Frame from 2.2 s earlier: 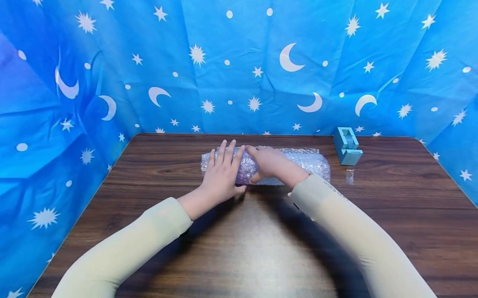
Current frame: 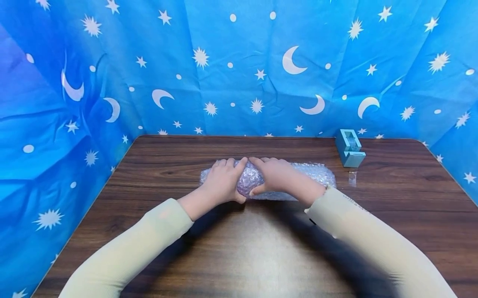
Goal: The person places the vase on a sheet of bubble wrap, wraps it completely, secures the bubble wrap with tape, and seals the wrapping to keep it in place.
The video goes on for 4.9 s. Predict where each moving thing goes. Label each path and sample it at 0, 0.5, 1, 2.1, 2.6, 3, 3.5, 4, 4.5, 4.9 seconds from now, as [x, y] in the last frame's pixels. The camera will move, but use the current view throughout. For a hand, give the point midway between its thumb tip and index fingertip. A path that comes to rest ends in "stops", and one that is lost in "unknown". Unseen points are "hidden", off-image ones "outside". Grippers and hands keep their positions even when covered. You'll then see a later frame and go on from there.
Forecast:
vase rolled in bubble wrap: [267, 180] [268, 181] [268, 176] [268, 170] [267, 168] stops
left hand: [237, 178] [238, 176] [237, 171] [237, 168] [236, 166] [236, 164] [236, 163] [235, 159] [234, 162] [234, 169]
right hand: [239, 175] [244, 179] [242, 178] [241, 169] [241, 167] [241, 165] stops

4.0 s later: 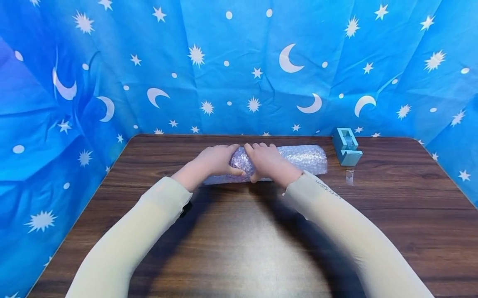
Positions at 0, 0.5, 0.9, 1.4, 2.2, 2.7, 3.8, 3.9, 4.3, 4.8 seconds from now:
vase rolled in bubble wrap: [264, 164] [264, 163] [263, 164] [264, 164] [263, 167] [263, 177] [264, 172] [264, 172] [265, 169] [265, 168]
left hand: [232, 159] [231, 161] [231, 168] [236, 164] [235, 165] [235, 172] [235, 166] [235, 165] [235, 163] [235, 160]

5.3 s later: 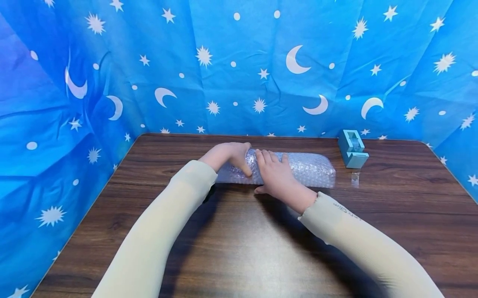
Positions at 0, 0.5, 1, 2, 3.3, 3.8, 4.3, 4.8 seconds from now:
left hand: [241, 158] [241, 158] [241, 159] [241, 160] [236, 172] [236, 172] [237, 167] [238, 166]

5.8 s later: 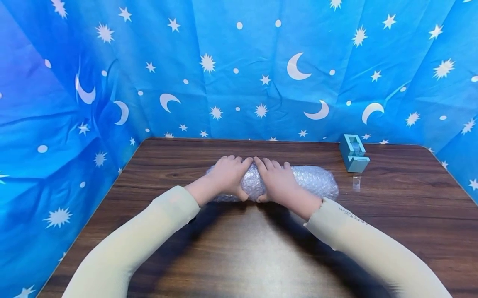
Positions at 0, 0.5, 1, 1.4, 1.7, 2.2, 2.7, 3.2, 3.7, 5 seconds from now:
vase rolled in bubble wrap: [271, 182] [271, 183] [270, 180] [270, 179] [270, 178] [271, 174] [270, 172] stops
left hand: [240, 177] [240, 177] [240, 173] [241, 171] [241, 169] [241, 167] [240, 165] [242, 165] [245, 163] [237, 171]

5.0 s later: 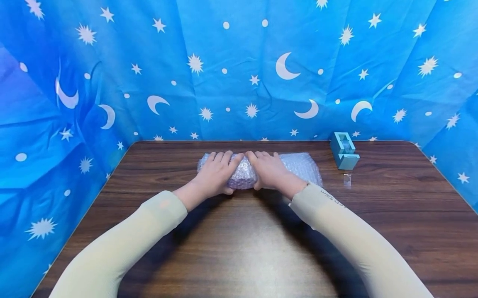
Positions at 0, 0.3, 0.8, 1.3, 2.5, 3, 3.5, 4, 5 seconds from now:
vase rolled in bubble wrap: [259, 171] [260, 172] [258, 181] [259, 188] [261, 191] [257, 185] [252, 184] [258, 185] [263, 187]
left hand: [228, 173] [229, 174] [231, 179] [231, 185] [233, 189] [231, 185] [238, 181] [248, 204] [255, 218]
right hand: [239, 170] [240, 171] [241, 178] [243, 186] [248, 188] [242, 181] [240, 170] [244, 173] [251, 175]

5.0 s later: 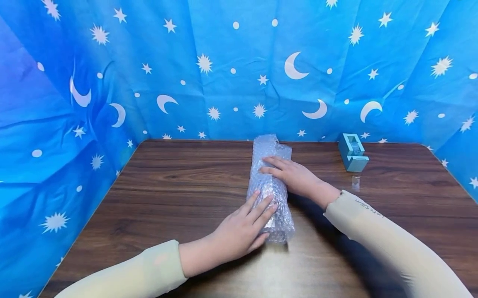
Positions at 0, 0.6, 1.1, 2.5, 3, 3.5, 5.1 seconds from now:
right hand: [258, 174] [261, 172] [298, 161] [347, 164] unknown

